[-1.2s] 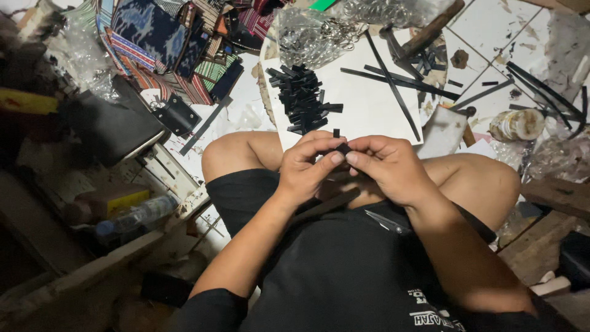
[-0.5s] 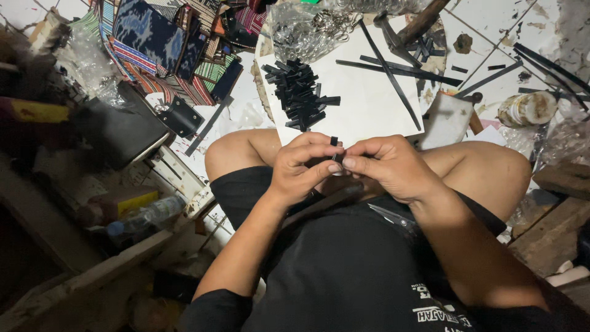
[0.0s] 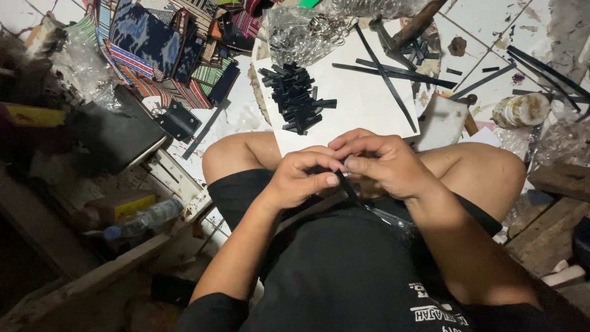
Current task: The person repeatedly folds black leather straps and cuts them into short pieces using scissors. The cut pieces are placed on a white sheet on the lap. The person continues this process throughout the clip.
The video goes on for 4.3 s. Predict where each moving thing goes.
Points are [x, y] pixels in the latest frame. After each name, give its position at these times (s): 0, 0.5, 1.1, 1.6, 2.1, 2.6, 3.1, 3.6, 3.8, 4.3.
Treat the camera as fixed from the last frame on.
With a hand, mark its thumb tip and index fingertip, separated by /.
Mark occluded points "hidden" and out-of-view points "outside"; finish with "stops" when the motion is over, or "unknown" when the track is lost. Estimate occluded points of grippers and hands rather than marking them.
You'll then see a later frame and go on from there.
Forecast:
short black leather strap: [345, 181] [353, 159] [352, 164] [352, 167] [346, 161] [355, 165] [351, 139] [351, 126] [354, 129] [360, 134]
black-handled scissors: [398, 224] [398, 224] [398, 224] [398, 224] [398, 224] [398, 224] [398, 224] [404, 227] [403, 211] [364, 170]
left hand: [337, 179]/[339, 167] [336, 153]/[333, 141] [350, 166]/[350, 154] [351, 171]/[352, 158] [335, 159]/[334, 147] [348, 173]/[347, 150] [334, 144]/[335, 144] [335, 132]/[335, 137] [335, 132]/[336, 134] [341, 141]/[341, 139]
right hand: [346, 163]/[338, 153] [370, 142]/[374, 127] [359, 166]/[359, 152] [356, 171]/[362, 158] [363, 166]/[353, 156] [360, 167]/[361, 162] [404, 178]/[418, 176] [428, 255]/[438, 244] [384, 223]/[396, 222] [347, 186]/[356, 197]

